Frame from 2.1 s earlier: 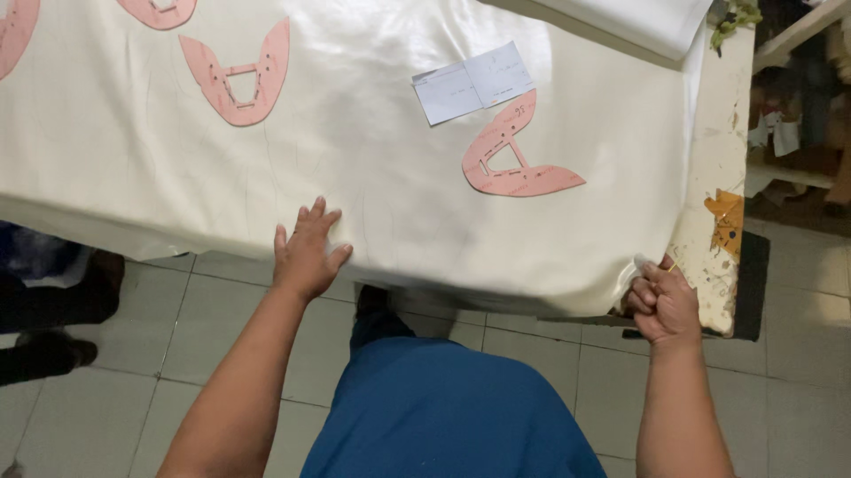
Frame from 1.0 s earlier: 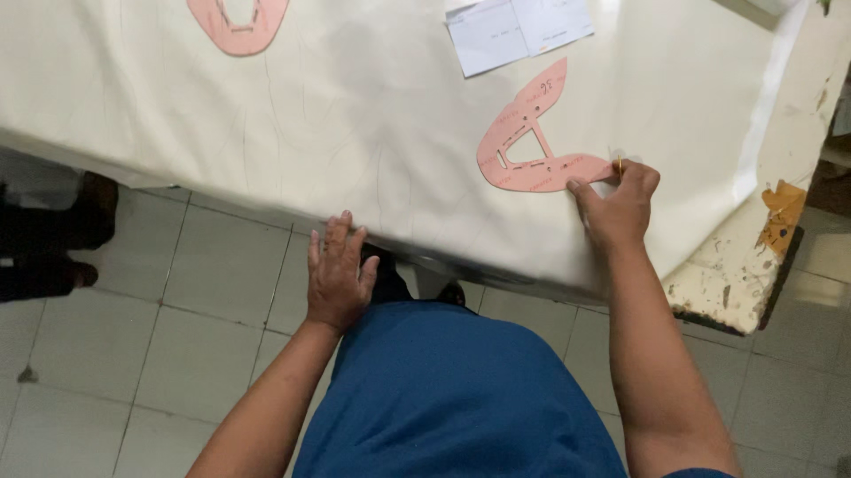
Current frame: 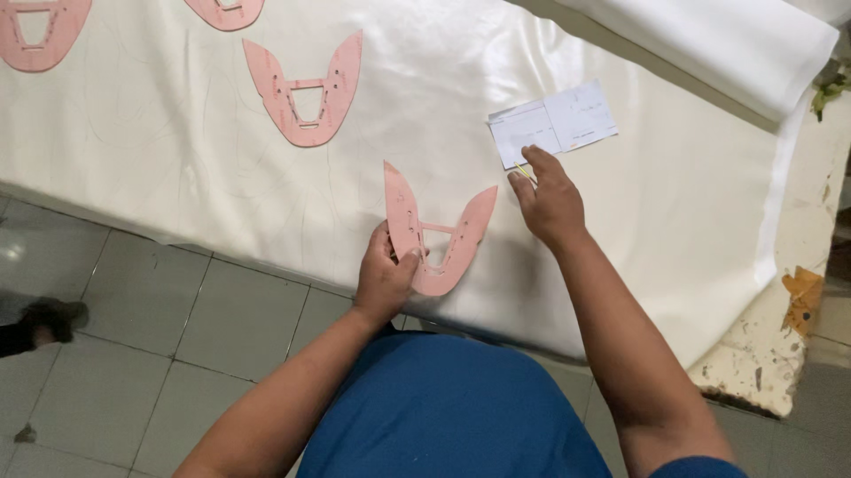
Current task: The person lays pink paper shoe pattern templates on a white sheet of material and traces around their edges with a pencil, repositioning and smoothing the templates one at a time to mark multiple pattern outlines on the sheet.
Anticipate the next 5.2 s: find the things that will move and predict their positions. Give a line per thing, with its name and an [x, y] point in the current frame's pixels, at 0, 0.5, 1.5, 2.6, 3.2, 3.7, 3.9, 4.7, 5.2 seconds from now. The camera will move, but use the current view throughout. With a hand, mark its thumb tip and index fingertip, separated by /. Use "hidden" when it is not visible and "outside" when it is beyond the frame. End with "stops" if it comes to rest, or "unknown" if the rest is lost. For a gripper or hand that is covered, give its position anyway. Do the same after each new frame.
pink U-shaped shoe template: [437, 231] [484, 218] [492, 218] stops
white paper slip: [552, 125] [678, 172] stops
thin yellow pencil: [525, 174] [580, 201] [564, 229] [571, 230] [567, 231] stops
left hand: [423, 249]/[407, 215] [446, 247]/[421, 208] [453, 245]/[448, 195] [457, 249]/[454, 205] [453, 250]/[451, 204] [454, 250]/[450, 204] [456, 250]/[451, 202] [457, 263]/[463, 203] [452, 257]/[461, 205]
right hand: [507, 166]/[521, 133] [557, 216]/[574, 192] [531, 246]/[555, 212] [542, 250]/[565, 212] [537, 251]/[561, 213] stops

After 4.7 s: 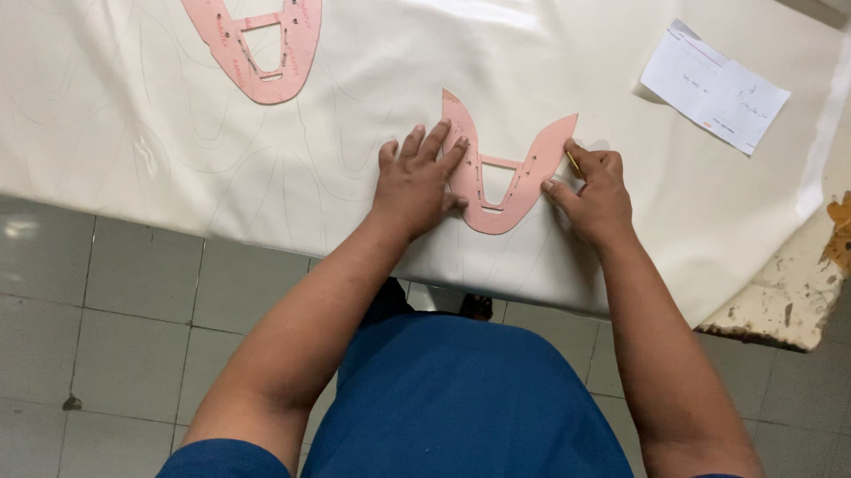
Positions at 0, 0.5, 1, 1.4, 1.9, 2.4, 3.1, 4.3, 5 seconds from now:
pink U-shaped shoe template: [500, 162] [499, 163] [515, 166] [522, 164] [532, 169] [532, 172] [505, 167] stops
thin yellow pencil: [574, 163] [573, 163] [580, 158] [476, 133] [472, 121] [475, 79] [517, 159] [545, 171] [582, 127]
left hand: [461, 208]/[463, 140] [455, 201]/[460, 143] [483, 193]/[458, 138] [499, 199]/[501, 164] [504, 205]/[510, 176] [495, 199]/[495, 167] [473, 190]/[472, 163] [486, 180]/[509, 166] [482, 183]/[512, 170]
right hand: [544, 186]/[568, 143] [543, 185]/[568, 140] [552, 177]/[575, 141] [475, 137]/[474, 141] [465, 130]/[464, 129] [464, 77]/[463, 74] [514, 162]/[510, 158] [547, 172]/[544, 169] [578, 125]/[576, 127]

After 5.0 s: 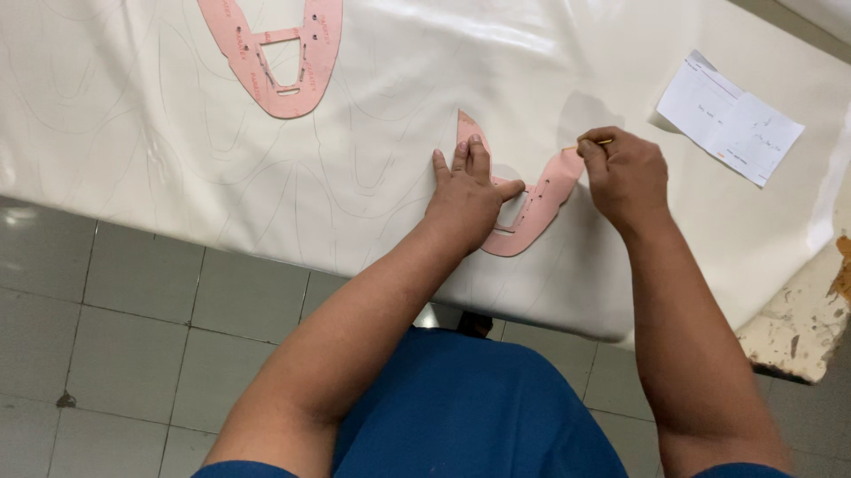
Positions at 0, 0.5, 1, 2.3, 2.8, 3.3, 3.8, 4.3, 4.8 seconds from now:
pink U-shaped shoe template: [515, 185] [514, 184] [515, 185] [522, 179] [524, 175] [529, 175] [522, 177] stops
thin yellow pencil: [590, 145] [621, 137] [563, 229] [554, 226] [489, 208] [491, 138] [547, 197] [527, 228] [553, 220]
left hand: [488, 196]/[518, 184] [488, 203]/[530, 182] [484, 198]/[516, 172] [504, 216]/[489, 178] [533, 232]/[528, 202] [515, 228]/[511, 206] [482, 207]/[489, 190] [475, 213]/[481, 196] [474, 211]/[482, 193]
right hand: [586, 143]/[584, 145] [614, 136]/[612, 137] [554, 233]/[554, 228] [545, 227]/[541, 222] [489, 217]/[482, 220] [472, 137]/[471, 141] [540, 197]/[537, 195] [521, 235]/[523, 229] [549, 222]/[548, 216]

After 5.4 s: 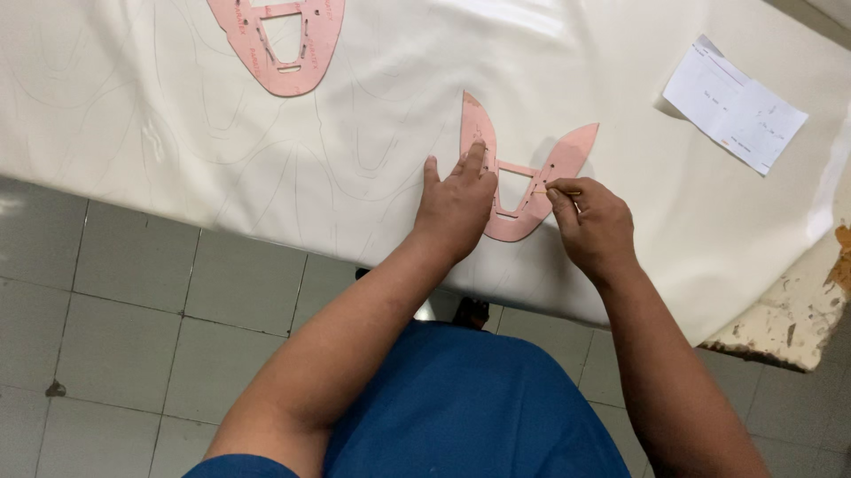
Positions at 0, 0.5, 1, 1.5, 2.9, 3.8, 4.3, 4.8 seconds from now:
pink U-shaped shoe template: [516, 169] [516, 169] [517, 172] [518, 171] [515, 171] [518, 172] [505, 165] [472, 142]
thin yellow pencil: [558, 193] [536, 182] [514, 190] [514, 214] [568, 184] [513, 169] hidden hidden
left hand: [477, 200]/[482, 186] [480, 213]/[481, 186] [481, 215]/[484, 185] [482, 215]/[481, 186] [480, 216]/[480, 188] [481, 215]/[481, 176] [477, 213]/[472, 178] [440, 311]/[425, 326]
right hand: [553, 192]/[555, 189] [531, 183]/[530, 178] [509, 192]/[509, 190] [508, 214]/[506, 209] [561, 185]/[564, 184] [504, 168]/[505, 166] [508, 309]/[494, 307] unknown

